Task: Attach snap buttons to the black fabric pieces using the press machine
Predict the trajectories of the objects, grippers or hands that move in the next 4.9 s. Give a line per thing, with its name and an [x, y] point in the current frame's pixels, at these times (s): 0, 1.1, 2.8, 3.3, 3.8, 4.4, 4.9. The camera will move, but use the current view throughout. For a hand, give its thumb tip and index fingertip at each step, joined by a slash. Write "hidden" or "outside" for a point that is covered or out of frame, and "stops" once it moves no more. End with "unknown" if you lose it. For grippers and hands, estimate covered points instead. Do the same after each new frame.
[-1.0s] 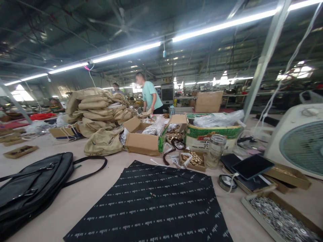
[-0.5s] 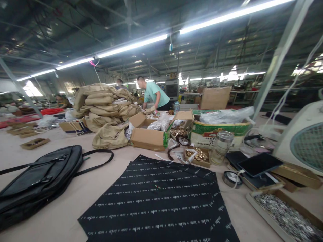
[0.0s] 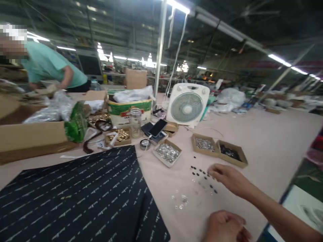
handful of black snap caps: hidden hidden [231, 154] [226, 221] [227, 222] [225, 223] [227, 227]

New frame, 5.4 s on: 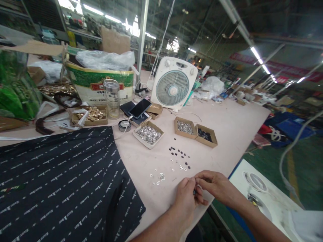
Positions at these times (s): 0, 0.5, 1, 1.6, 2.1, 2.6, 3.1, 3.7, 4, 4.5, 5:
left hand: [193, 178]/[198, 183] [193, 177]/[196, 182] [196, 179]/[198, 183] [196, 178]/[199, 184] [194, 178]/[198, 183] [188, 176]/[197, 183] [181, 171]/[197, 177] [186, 173]/[200, 180] stops
right hand: [197, 179]/[195, 184] [193, 172]/[195, 177] [188, 169]/[191, 174] [188, 167]/[192, 174] [183, 166]/[184, 170] [183, 166]/[185, 170] [197, 190]/[192, 189] [195, 195]/[192, 198] [195, 174]/[191, 172] [181, 163]/[181, 165] [182, 165]/[182, 167]

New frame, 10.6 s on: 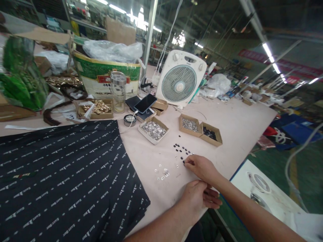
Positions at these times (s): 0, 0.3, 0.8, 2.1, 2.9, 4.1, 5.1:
black printed fabric piece: [73, 176] [73, 176] [73, 176] [73, 176] [73, 176] [73, 176] [72, 236]
handful of black snap caps: hidden hidden [203, 188] hidden [189, 163] stops
left hand: [208, 180]/[214, 188] [210, 180]/[216, 187] [190, 171]/[209, 179] [185, 167]/[203, 175] [188, 167]/[204, 175] outside [26, 239]/[22, 190]
right hand: [188, 164]/[187, 165] [187, 163]/[188, 167] [202, 178]/[200, 180] [192, 172]/[190, 176] [198, 194]/[192, 195] [183, 207]/[177, 194] unknown

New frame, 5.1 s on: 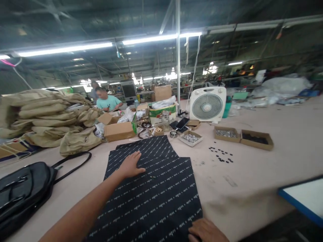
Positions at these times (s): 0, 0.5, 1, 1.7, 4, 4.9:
black printed fabric piece: [149, 200] [154, 206] outside outside [223, 205] outside
small silver snap ring: hidden hidden hidden hidden [242, 179] outside
left hand: [144, 169]/[141, 155] [151, 170]/[152, 171] [209, 204]/[205, 205] outside outside outside

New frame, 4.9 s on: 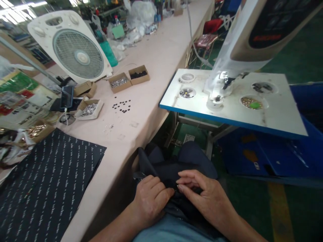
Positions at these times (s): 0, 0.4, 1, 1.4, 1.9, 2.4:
black printed fabric piece: [169, 182] [168, 180] [173, 185] [177, 182] stops
left hand: [168, 196]/[174, 194] [168, 192]/[174, 191] [165, 191]/[173, 190] [174, 191]/[172, 192] [179, 197]/[173, 195] [178, 189]/[174, 192]
right hand: [183, 186]/[178, 176] [183, 186]/[176, 176] [182, 226]/[174, 181] [183, 189]/[170, 177] [181, 190]/[170, 176] [179, 192]/[171, 174]

